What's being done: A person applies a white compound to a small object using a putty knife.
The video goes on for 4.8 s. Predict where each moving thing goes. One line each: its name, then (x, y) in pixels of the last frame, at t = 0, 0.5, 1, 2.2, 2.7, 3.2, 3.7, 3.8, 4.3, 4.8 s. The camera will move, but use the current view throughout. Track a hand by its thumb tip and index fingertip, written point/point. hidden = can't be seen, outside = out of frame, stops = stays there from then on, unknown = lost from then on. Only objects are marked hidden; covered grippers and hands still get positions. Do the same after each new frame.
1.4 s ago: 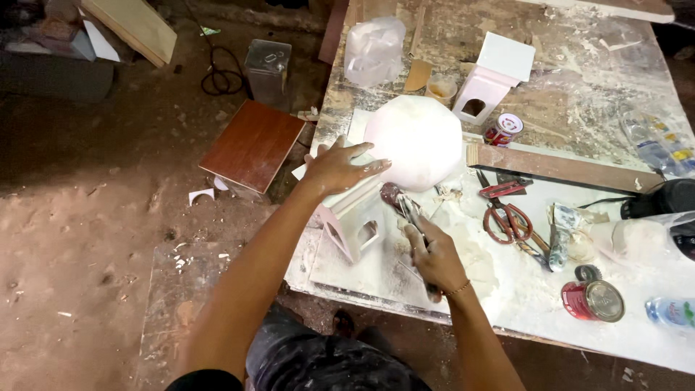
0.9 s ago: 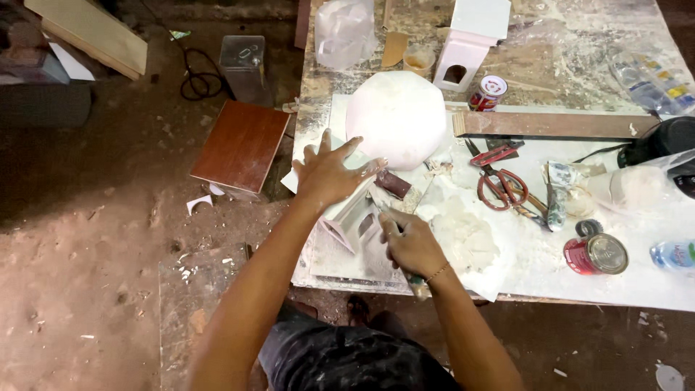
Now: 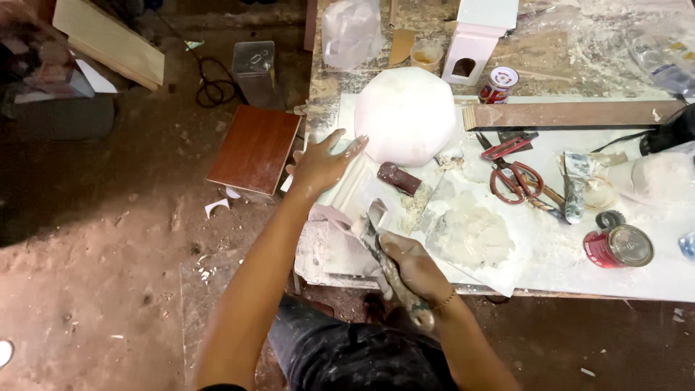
putty knife: (391, 273) (372, 252) (368, 260) (385, 254) (407, 223) (393, 239) (386, 244) (380, 268) (382, 271) (398, 250)
right hand: (380, 243)/(365, 236) (362, 239)/(361, 246) (353, 245)/(359, 254) (366, 237)/(358, 226) (396, 196)/(383, 185) (382, 212)/(371, 203) (371, 227)/(361, 214) (366, 249)/(357, 237) (373, 254)/(357, 247) (387, 242)/(377, 230)

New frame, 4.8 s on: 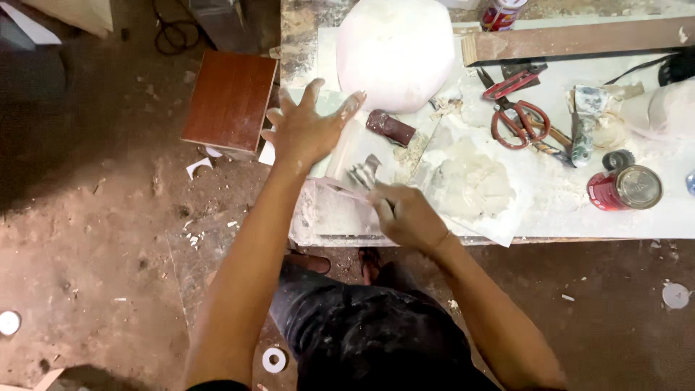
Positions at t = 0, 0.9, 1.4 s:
putty knife: (391, 209) (393, 215) (455, 267)
left hand: (363, 94)/(321, 83) (347, 95)/(315, 77) (396, 114)/(347, 78)
right hand: (378, 200)/(367, 188) (373, 214)/(375, 207) (458, 236)/(437, 261)

